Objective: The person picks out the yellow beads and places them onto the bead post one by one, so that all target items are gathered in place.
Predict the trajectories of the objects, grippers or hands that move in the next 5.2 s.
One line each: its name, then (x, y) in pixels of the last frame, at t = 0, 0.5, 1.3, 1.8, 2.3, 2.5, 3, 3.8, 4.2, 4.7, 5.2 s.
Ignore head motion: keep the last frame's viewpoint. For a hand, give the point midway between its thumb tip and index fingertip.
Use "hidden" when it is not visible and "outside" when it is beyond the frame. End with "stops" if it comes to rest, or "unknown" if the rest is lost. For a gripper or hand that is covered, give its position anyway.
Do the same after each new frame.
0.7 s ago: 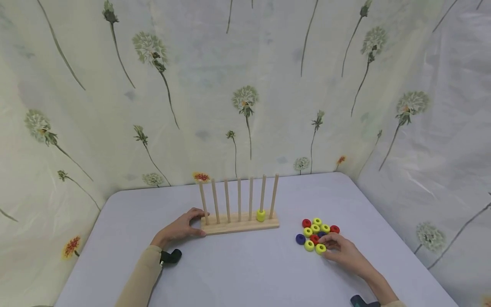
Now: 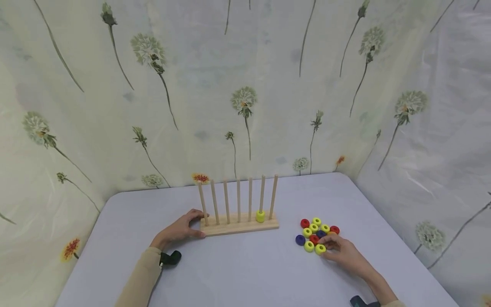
yellow bead: (321, 249) (321, 248) (310, 224) (308, 213) (299, 206) (295, 204) (291, 204) (289, 203) (284, 196) (274, 185) (269, 177)
right hand: (326, 245) (326, 244) (316, 222) (312, 212) (305, 205) (302, 203) (299, 203) (296, 201) (291, 194) (282, 183) (277, 176)

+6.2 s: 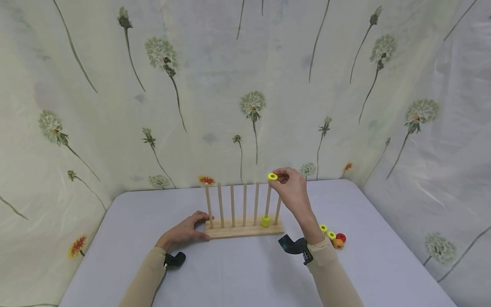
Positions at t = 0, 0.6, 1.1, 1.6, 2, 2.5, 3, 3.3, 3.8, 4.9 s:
yellow bead: (272, 177) (267, 216) stops
right hand: (280, 176) (280, 177) (280, 177) (280, 177) (281, 177) (285, 191) (293, 208) (300, 213) (327, 220) (338, 228)

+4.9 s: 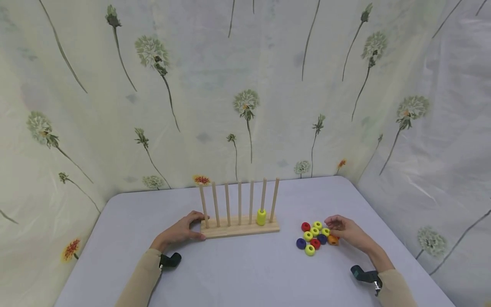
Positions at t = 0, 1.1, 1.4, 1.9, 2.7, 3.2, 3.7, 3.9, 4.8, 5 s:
yellow bead: (325, 232) (325, 231) (325, 230) (327, 229) (324, 223) (312, 225) (294, 225) (286, 225) (273, 215) (274, 213)
right hand: (333, 224) (330, 228) (330, 227) (332, 225) (329, 220) (317, 222) (300, 223) (294, 222) (281, 213) (282, 211)

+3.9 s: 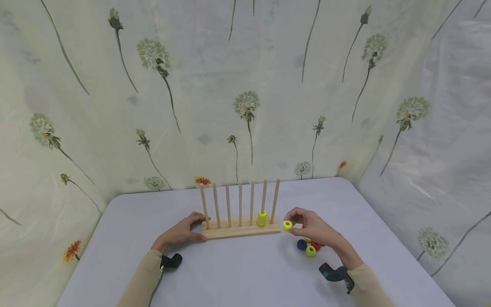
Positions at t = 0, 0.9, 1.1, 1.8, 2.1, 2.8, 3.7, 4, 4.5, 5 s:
yellow bead: (287, 225) (274, 215) (275, 213) (277, 214) (277, 214) (276, 196) (270, 176) stops
right hand: (294, 223) (282, 213) (283, 212) (284, 212) (284, 211) (284, 194) (278, 175) stops

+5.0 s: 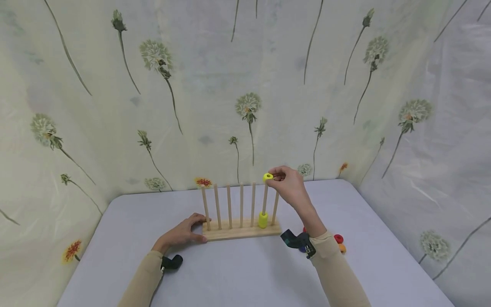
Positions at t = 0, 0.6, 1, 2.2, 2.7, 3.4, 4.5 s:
yellow bead: (269, 177) (266, 184) (264, 212) stops
right hand: (277, 177) (276, 177) (276, 177) (280, 189) (293, 208) (315, 213) (327, 213)

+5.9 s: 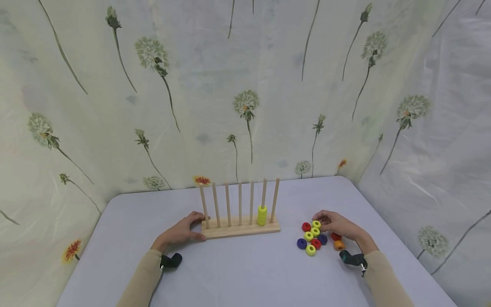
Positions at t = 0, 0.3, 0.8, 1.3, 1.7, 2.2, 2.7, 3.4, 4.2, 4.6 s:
yellow bead: (316, 224) (316, 223) (318, 224) (320, 223) (323, 220) (316, 218) (303, 224) (286, 225) (275, 220) (277, 210)
right hand: (322, 222) (322, 221) (324, 221) (326, 219) (328, 218) (322, 216) (309, 221) (293, 222) (284, 216) (285, 209)

